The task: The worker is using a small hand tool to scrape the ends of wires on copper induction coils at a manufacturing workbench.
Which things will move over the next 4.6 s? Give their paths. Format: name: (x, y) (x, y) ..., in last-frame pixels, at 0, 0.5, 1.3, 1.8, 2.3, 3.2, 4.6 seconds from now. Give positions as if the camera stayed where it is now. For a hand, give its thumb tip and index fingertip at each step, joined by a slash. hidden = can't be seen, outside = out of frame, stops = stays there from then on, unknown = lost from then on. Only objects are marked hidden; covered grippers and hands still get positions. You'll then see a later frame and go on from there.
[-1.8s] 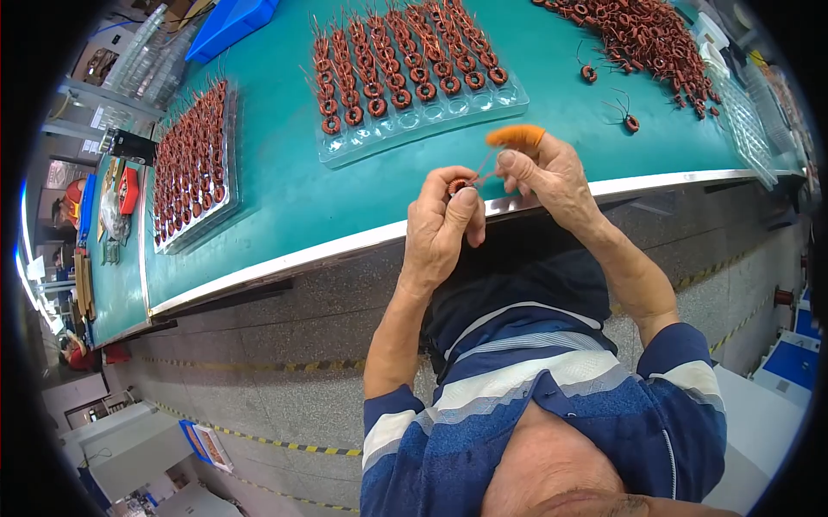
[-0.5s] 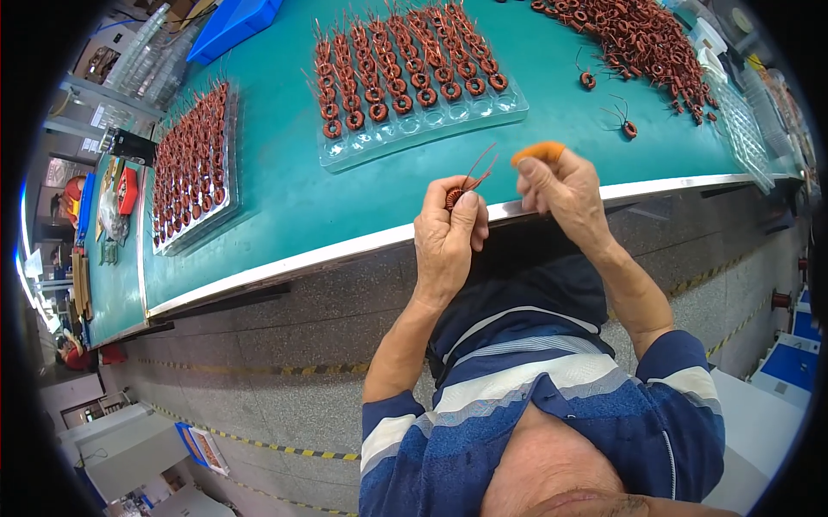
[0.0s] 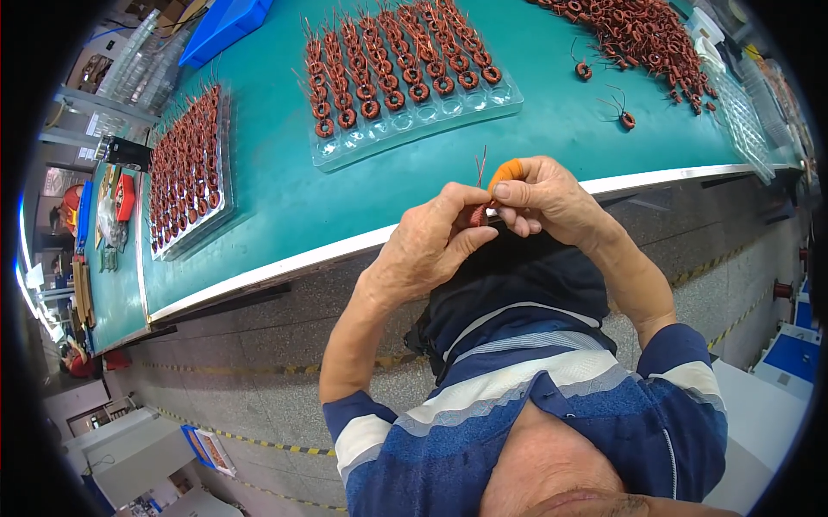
copper wire ring coil: (477, 215) (475, 204) (463, 194) (465, 196) (469, 194) (503, 92) (503, 92)
copper wire ring coil: (626, 120) (626, 120) (626, 120) (626, 120) (626, 120) (626, 120) (532, 195)
left hand: (491, 232)/(483, 195) (478, 213)/(475, 184) (462, 186)/(475, 181) (470, 189)/(478, 187) (476, 190)/(480, 178) (459, 187)/(457, 171) (546, 210)/(542, 176)
right hand: (497, 179)/(495, 195) (503, 181)/(502, 189) (520, 132)/(498, 125) (517, 131)/(511, 124) (489, 163)/(487, 170) (600, 81)/(608, 57) (552, 159)/(555, 146)

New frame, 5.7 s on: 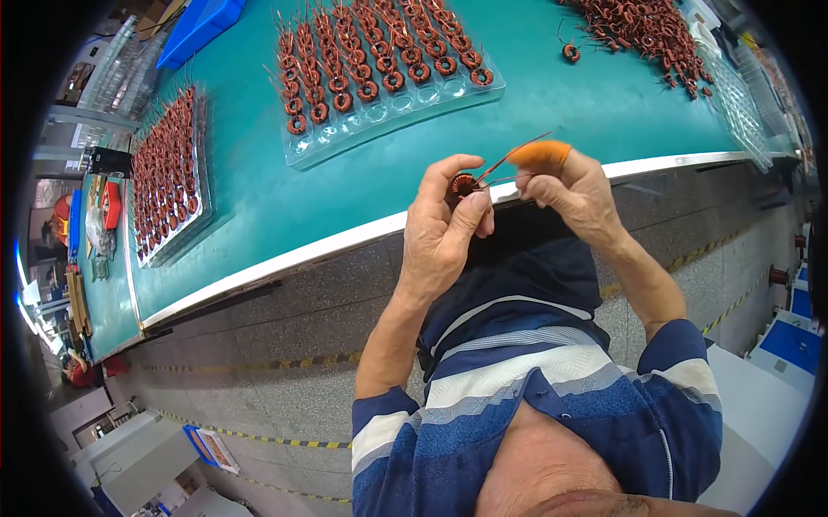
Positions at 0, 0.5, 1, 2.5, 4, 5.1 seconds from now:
copper wire ring coil: (464, 187) (467, 193) (472, 207) (467, 212) (484, 202) (461, 188)
left hand: (485, 193)/(482, 164) (481, 196)/(474, 172) (480, 205)/(493, 197) (468, 205)/(492, 218) (493, 215)/(479, 184) (466, 182)/(475, 172)
right hand: (530, 172)/(516, 160) (530, 146)/(509, 162) (523, 164)/(511, 166) (549, 188)/(516, 178) (514, 186)/(516, 186) (503, 163)/(518, 130)

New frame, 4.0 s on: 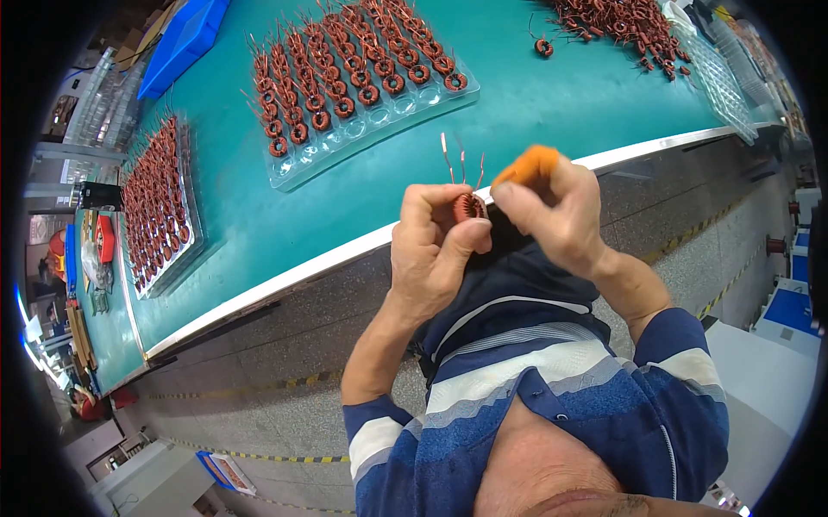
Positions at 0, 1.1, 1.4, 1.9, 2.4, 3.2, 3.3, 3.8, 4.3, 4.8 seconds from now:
copper wire ring coil: (468, 208) (446, 196) (443, 193) (433, 88) stops
copper wire ring coil: (543, 48) (543, 48) (543, 48) (543, 48) (544, 49) (544, 50) (545, 50) (542, 53) (535, 73) (480, 136)
left hand: (479, 220)/(462, 191) (450, 189)/(459, 179) (456, 183)/(448, 168) (434, 172)/(417, 153) (429, 176)/(417, 162) (416, 82)/(412, 70) (422, 81)/(417, 69) (432, 82)/(422, 82) (470, 98)/(460, 92) (484, 128)/(495, 125)
right hand: (498, 189)/(500, 189) (485, 167)/(497, 132) (462, 167)/(459, 147) (431, 74)/(430, 69) (470, 32)/(464, 8) (545, 58)/(548, 43) (545, 59)/(549, 42) (542, 60)/(547, 43) (535, 88)/(538, 56) (522, 114)/(525, 68)

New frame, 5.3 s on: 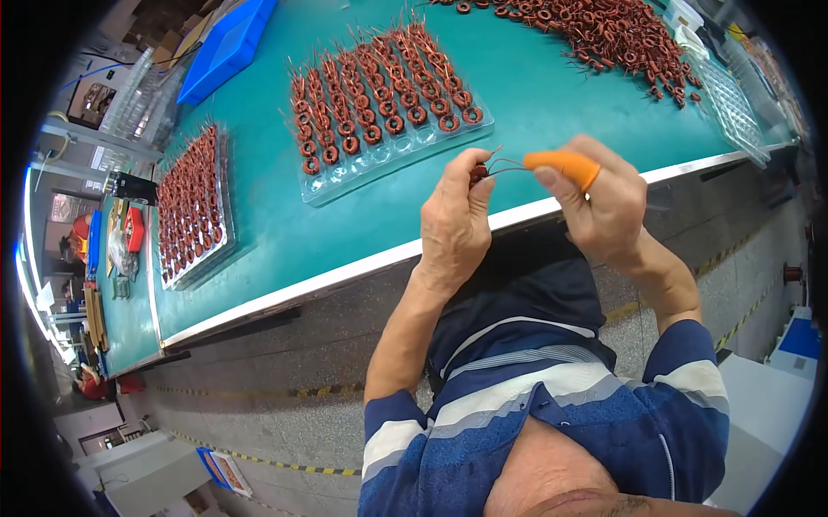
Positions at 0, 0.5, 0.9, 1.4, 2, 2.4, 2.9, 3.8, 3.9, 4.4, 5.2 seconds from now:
copper wire ring coil: (477, 174) (474, 183) (450, 188) (459, 197) (467, 205) (471, 215) (481, 224) (461, 227) (481, 225) (472, 233) (441, 220)
left hand: (486, 176)/(478, 152) (491, 183)/(488, 171) (469, 182)/(468, 174) (479, 197)/(474, 179) (484, 210)/(483, 191) (476, 214)/(495, 204) (461, 203)/(493, 222) (478, 221)/(468, 207) (496, 224)/(487, 205) (479, 256)/(488, 230) (452, 211)/(450, 193)
right hand: (532, 179)/(539, 163) (555, 152)/(540, 159) (536, 150)/(515, 147) (519, 169)/(505, 177) (532, 152)/(512, 181) (516, 203)/(528, 125) (532, 202)/(521, 190) (540, 188)/(530, 187) (514, 203)/(505, 208) (497, 210)/(498, 221) (472, 204)/(473, 204)

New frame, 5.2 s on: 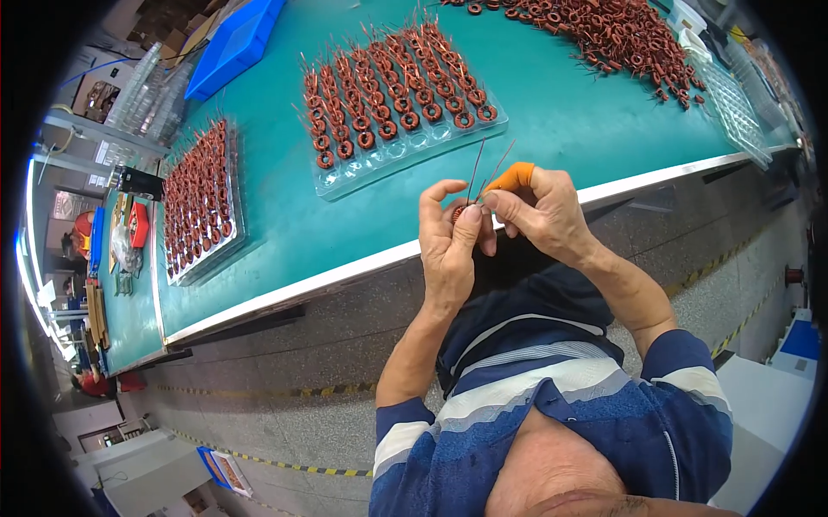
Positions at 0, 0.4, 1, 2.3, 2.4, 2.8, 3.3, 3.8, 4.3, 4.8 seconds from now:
copper wire ring coil: (462, 213) hidden hidden hidden hidden hidden hidden (445, 129) stops
copper wire ring coil: hidden hidden hidden (477, 115) (451, 123) (468, 143) (462, 154) (471, 178) (452, 180) (445, 194)
left hand: (472, 205)/(470, 188) (396, 146)/(394, 144) (438, 106)/(433, 105) (492, 122)/(479, 97) (463, 127)/(461, 111) (465, 141)/(480, 141) (450, 139)/(467, 140) (488, 177)/(488, 154) (471, 183)/(467, 157) (461, 195)/(456, 174)
right hand: (491, 198)/(491, 199) (591, 76)/(590, 58) (615, 82)/(611, 69) (486, 66)/(495, 79) (464, 83)/(469, 86) (475, 119)/(478, 116) (488, 138)/(497, 128) (516, 124)/(511, 133) (516, 153)/(499, 146) (495, 157)/(486, 174)

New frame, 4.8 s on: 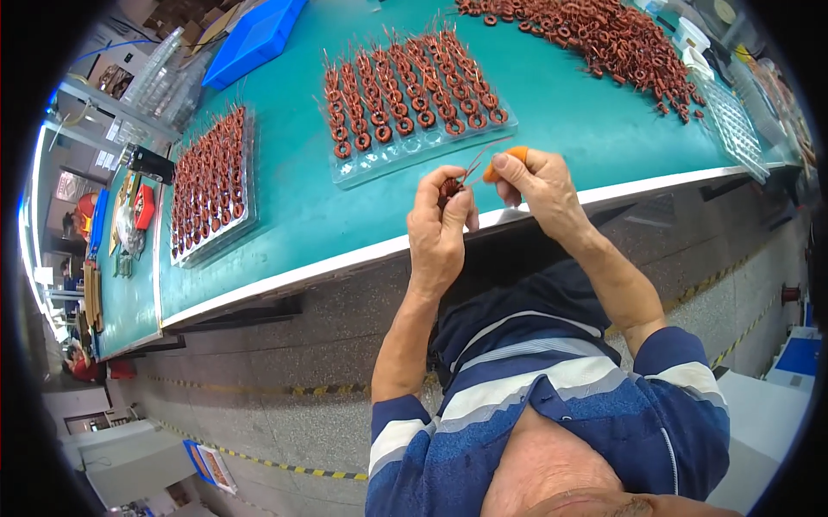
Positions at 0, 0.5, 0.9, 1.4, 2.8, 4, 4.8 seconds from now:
copper wire ring coil: (450, 190) (452, 197) (453, 202) (454, 210) (438, 233) (456, 230) (463, 226)
left hand: (465, 191)/(461, 172) (484, 202)/(478, 191) (489, 223)/(502, 220) (456, 200)/(468, 191) (445, 225)/(442, 203) (459, 223)/(470, 213) (472, 225)/(472, 206)
right hand: (499, 157)/(489, 174) (505, 164)/(499, 168) (530, 170)/(516, 173) (479, 200)/(478, 207) (459, 213)/(463, 225) (490, 187)/(502, 152) (479, 203)/(478, 178)

